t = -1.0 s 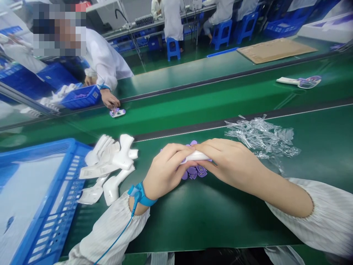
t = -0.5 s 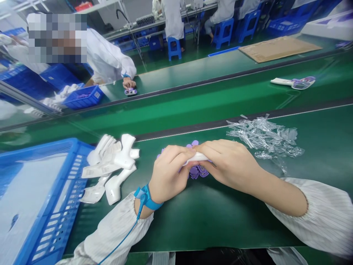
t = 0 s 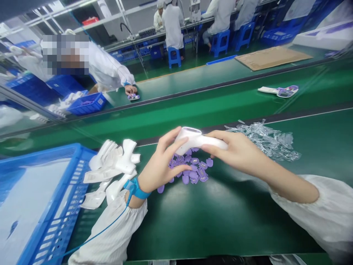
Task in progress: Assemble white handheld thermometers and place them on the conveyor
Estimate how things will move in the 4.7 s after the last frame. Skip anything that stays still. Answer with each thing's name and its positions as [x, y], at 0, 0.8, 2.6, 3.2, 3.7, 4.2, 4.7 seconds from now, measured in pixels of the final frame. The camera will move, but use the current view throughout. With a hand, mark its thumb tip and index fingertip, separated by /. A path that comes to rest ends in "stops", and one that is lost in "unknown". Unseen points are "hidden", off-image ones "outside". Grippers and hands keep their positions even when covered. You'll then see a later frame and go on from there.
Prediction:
white and purple thermometer: [196, 141] [204, 161] [117, 122] stops
thermometer body with purple display: [280, 91] [280, 91] hidden [174, 172] [187, 174] [186, 173] [190, 178]
left hand: [192, 166]/[190, 139] [184, 164]/[195, 161] [187, 171]/[185, 154] [163, 147]/[183, 160] [192, 181]/[191, 171] [185, 176]/[184, 172] [189, 181]/[188, 177]
right hand: [200, 147]/[199, 145] [197, 160]/[204, 174] unknown

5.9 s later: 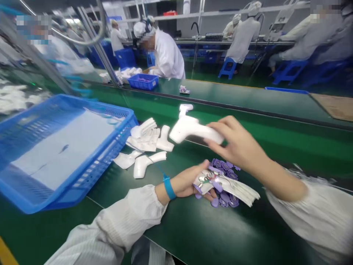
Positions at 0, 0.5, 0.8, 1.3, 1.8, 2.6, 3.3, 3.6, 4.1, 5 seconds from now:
thermometer body with purple display: [221, 184] [222, 185] [225, 183] [250, 182] [294, 190] [246, 200] [220, 180] [245, 188] [259, 197] [280, 195]
white plastic half shell: [193, 130] [224, 183] [226, 187] [259, 188] [314, 196] [252, 205] [222, 183] [249, 192] [265, 201] [291, 201]
purple battery cover: hidden hidden hidden hidden hidden hidden [259, 174] [282, 190] [275, 198] hidden
left hand: [208, 159]/[218, 184] [223, 177]/[222, 177] [227, 196]/[224, 178] [253, 200]/[266, 175] [291, 210]/[330, 184] [239, 214]/[241, 186] [226, 188]/[221, 169] [251, 203]/[251, 181] [258, 208]/[258, 194] [261, 196]/[281, 189]
right hand: [205, 142]/[202, 129] [239, 196]/[233, 178] [238, 202]/[235, 180] [263, 194]/[263, 177] [298, 205]/[311, 195] [262, 199]/[245, 172] [261, 179]/[250, 172] [289, 197]/[271, 185] [276, 204]/[265, 191] [295, 210]/[284, 198]

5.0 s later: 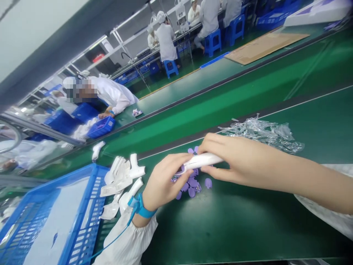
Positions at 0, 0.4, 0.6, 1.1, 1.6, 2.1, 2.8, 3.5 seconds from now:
thermometer body with purple display: [197, 161] [197, 160] [195, 158] [196, 155] [194, 148] [197, 167] [198, 176] [231, 204]
white plastic half shell: [199, 163] [198, 161] [196, 160] [197, 156] [194, 148] [197, 166] [198, 175] [231, 203]
purple battery cover: hidden hidden hidden hidden hidden [227, 178] [240, 196] [289, 251]
left hand: [191, 170]/[195, 157] [194, 169]/[193, 157] [194, 165]/[195, 155] [193, 158]/[196, 153] [185, 168]/[186, 154] [184, 174]/[185, 165] [175, 185]/[183, 180] [203, 210]/[203, 186]
right hand: [204, 167]/[203, 161] [198, 163]/[198, 159] [199, 160]/[197, 156] [198, 154]/[202, 158] [194, 147]/[197, 150] [192, 166]/[200, 180] [188, 183]/[199, 192] [231, 215]/[241, 218]

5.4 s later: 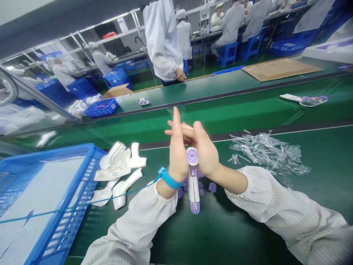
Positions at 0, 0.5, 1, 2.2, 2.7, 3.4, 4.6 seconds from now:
thermometer body with purple display: [193, 175] [219, 145] [176, 131] [203, 109] stops
thermometer body with purple display: [305, 100] [305, 100] [305, 100] [278, 101] [224, 123] [203, 164] [186, 153]
white plastic half shell: [196, 175] [220, 146] [178, 130] [203, 109] stops
purple battery cover: [195, 209] [207, 178] [185, 158] hidden hidden hidden hidden
left hand: [175, 122]/[177, 110] [195, 132]/[212, 152] [180, 122]/[184, 137] [201, 131]/[204, 140] [184, 135]/[195, 146] [204, 169]/[202, 160] [173, 144]/[175, 146]
right hand: [194, 120]/[167, 136] [271, 80]/[211, 113] [201, 108]/[188, 118] [238, 99]/[239, 94] [226, 133]/[214, 132] [206, 166]/[206, 164] [235, 151]/[232, 151]

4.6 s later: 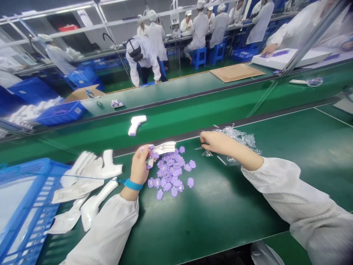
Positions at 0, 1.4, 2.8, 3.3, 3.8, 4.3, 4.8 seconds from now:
thermometer body with purple display: [158, 151] [153, 153] [175, 144] [173, 147] [178, 154] [179, 150] [173, 148]
white plastic half shell: [94, 202] [83, 148] [170, 148] [167, 151] [173, 157] [175, 154] [169, 150]
left hand: [149, 144]/[152, 146] [148, 141]/[150, 143] [176, 156]/[170, 136] [175, 159]/[169, 138] [174, 166]/[174, 142] [176, 163]/[174, 143] [171, 159]/[167, 139]
right hand: [207, 143]/[205, 144] [120, 143]/[114, 131] [190, 149]/[183, 131] [187, 151]/[177, 126] [189, 160]/[181, 145] [186, 157]/[182, 147] [187, 154]/[176, 134]

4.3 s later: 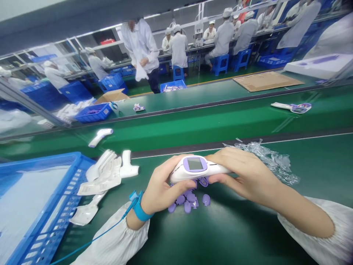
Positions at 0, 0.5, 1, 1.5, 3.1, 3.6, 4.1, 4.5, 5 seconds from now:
thermometer body with purple display: [199, 167] [192, 164] [195, 169] [193, 177] hidden [193, 175] [165, 150] [173, 165] [185, 176]
white plastic half shell: [197, 174] [192, 170] [195, 176] [194, 180] hidden [196, 172] [166, 151] [174, 166] [186, 177]
purple battery cover: hidden hidden hidden hidden hidden hidden [207, 180] [214, 181] [208, 170]
left hand: [197, 184]/[195, 160] [192, 179]/[187, 154] [196, 187]/[192, 155] [200, 196]/[202, 167] unknown
right hand: [208, 178]/[203, 166] [209, 174]/[200, 153] [210, 171]/[201, 156] [204, 185]/[200, 169] unknown

